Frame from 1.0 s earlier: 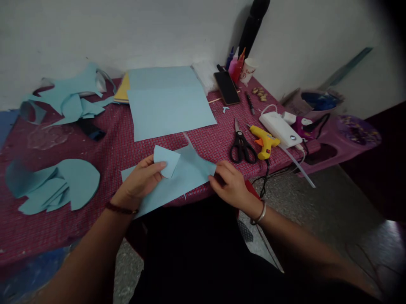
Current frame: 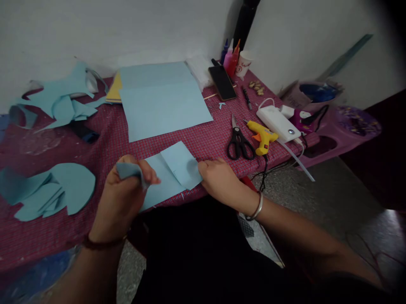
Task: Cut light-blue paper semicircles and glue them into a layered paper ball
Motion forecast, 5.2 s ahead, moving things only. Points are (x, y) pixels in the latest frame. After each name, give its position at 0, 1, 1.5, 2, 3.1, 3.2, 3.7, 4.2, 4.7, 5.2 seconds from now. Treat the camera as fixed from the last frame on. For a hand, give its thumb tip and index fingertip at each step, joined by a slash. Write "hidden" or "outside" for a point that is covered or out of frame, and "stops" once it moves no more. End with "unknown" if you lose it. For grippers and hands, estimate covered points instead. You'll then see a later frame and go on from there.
light-blue quarter-circle paper piece: (131, 171) (185, 201) (188, 199) (161, 206) (159, 206) (158, 206) (147, 198) (184, 179) (188, 185) (186, 166)
left hand: (148, 176)/(138, 176) (180, 194)/(185, 187) (179, 193)/(184, 192) (183, 202)/(191, 185) (184, 201)/(192, 185) (181, 200)/(191, 185) (156, 182)/(165, 169) (175, 170)/(174, 159) (186, 181)/(186, 182) (185, 171)/(183, 170)
right hand: (206, 174)/(201, 175) (203, 181)/(201, 179) (203, 181)/(201, 180) (209, 199)/(198, 182) (177, 171)/(167, 159) (175, 169)/(166, 156) (199, 175)/(191, 164) (187, 184)/(189, 195) (202, 188)/(198, 193) (218, 169)/(212, 171)

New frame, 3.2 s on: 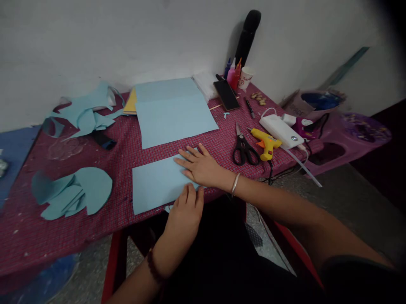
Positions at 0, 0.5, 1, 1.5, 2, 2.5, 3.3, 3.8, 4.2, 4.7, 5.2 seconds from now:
light-blue quarter-circle paper piece: (169, 209) (163, 198) (194, 182) (198, 187) (196, 170) (200, 175) (204, 177) stops
left hand: (190, 203)/(200, 189) (170, 184)/(178, 171) (187, 173)/(185, 164) (197, 183)/(196, 185) (196, 174)/(194, 173) (195, 174)/(194, 173) (203, 173)/(203, 173) (201, 189)/(197, 187) (194, 185)/(193, 191) (197, 185)/(197, 191) (196, 186)/(198, 190)
right hand: (185, 173)/(176, 162) (208, 178)/(200, 169) (196, 187)/(198, 198) (212, 190)/(207, 195) (225, 173)/(220, 175) (220, 176)/(215, 178) (211, 190)/(207, 180) (212, 187)/(207, 180) (219, 179)/(212, 177) (219, 182)/(211, 182) (218, 182)/(210, 182)

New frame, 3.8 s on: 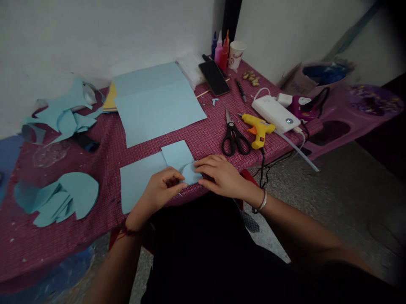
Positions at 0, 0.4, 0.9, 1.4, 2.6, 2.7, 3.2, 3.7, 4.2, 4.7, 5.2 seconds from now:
left hand: (187, 184)/(184, 182) (180, 181)/(180, 187) (183, 181)/(184, 187) (182, 181)/(185, 186) (179, 183)/(186, 185) (179, 183)/(186, 185) (177, 188)/(187, 184) (191, 194)/(193, 192) (193, 186)/(196, 186) (192, 185)/(194, 186) (188, 182)/(186, 188)
right hand: (199, 182)/(194, 174) (206, 172)/(198, 171) (206, 176)/(198, 176) (205, 176)/(197, 176) (205, 177)/(197, 178) (205, 177)/(197, 178) (204, 178)/(197, 177) (201, 178)/(196, 178) (203, 180)/(197, 178) (205, 181)/(197, 177) (199, 175)/(201, 176)

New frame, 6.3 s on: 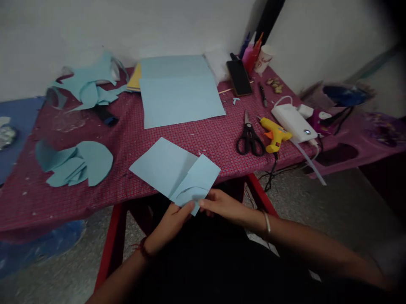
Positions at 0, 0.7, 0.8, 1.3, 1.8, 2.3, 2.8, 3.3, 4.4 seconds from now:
light-blue quarter-circle paper piece: (191, 198) (186, 197) (184, 198) (178, 195) (180, 198) (180, 197) (183, 197) (184, 198) (188, 207)
light-blue rectangular paper strip: (176, 173) (173, 169) (171, 171) (166, 169) (168, 171) (169, 170) (171, 170) (175, 169) (186, 173)
black-handled scissors: (249, 135) (250, 130) (248, 133) (260, 163) (216, 202) (215, 202) (216, 204) (216, 206) (219, 212)
left hand: (195, 200)/(198, 203) (187, 193)/(184, 184) (186, 193)/(184, 184) (181, 192)/(181, 182) (185, 194)/(184, 185) (185, 192)/(184, 183) (187, 193)/(187, 185) (189, 195)/(190, 186) (194, 205)/(199, 196)
right hand: (199, 202)/(200, 204) (248, 143)/(253, 131) (245, 141)/(252, 129) (271, 183)/(254, 159) (230, 233)/(211, 198) (224, 229)/(208, 200) (222, 231)/(209, 202) (225, 232)/(211, 205) (232, 241)/(214, 210)

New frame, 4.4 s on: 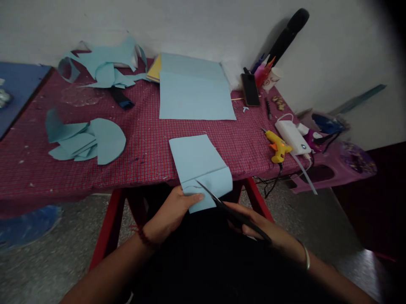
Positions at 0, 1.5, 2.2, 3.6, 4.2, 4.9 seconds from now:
light-blue quarter-circle paper piece: (199, 198) (199, 202) (204, 207) (200, 209) (205, 216) (201, 216)
light-blue rectangular paper strip: (200, 165) (206, 168) (210, 171) (217, 174) stops
left hand: (206, 195)/(208, 189) (207, 201)/(209, 191) (211, 206)/(214, 200) (208, 211)/(209, 202) (213, 219)/(216, 207) (208, 220)/(210, 211)
right hand: (242, 230)/(220, 204) (238, 230)/(218, 208) (239, 234)/(217, 205) (235, 237)/(217, 208) (235, 239)/(214, 204) (233, 236)/(216, 207)

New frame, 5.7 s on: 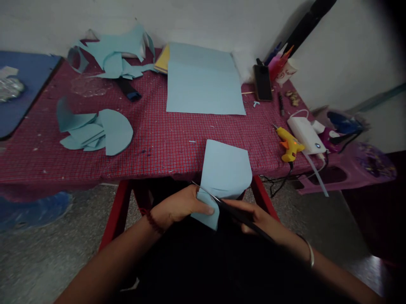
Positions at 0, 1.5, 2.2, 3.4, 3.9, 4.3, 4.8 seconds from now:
light-blue quarter-circle paper piece: (207, 211) (203, 209) (203, 207) (158, 143) stops
light-blue rectangular paper strip: (226, 171) (223, 163) (224, 164) (221, 164) (225, 165) (219, 134) (219, 120)
black-handled scissors: (225, 206) (227, 200) (227, 199) (263, 135) (263, 135) hidden hidden
left hand: (215, 215)/(217, 206) (205, 210)/(206, 203) (203, 207)/(200, 204) (166, 148)/(159, 130) (206, 184)/(210, 188) (190, 148)/(184, 150) (207, 91)/(204, 91)
right hand: (237, 231)/(219, 201) (245, 224)/(225, 194) (245, 218)/(228, 195) (235, 164)/(240, 139) (241, 152)/(236, 133) (246, 96)/(247, 79) (234, 70)/(225, 53)

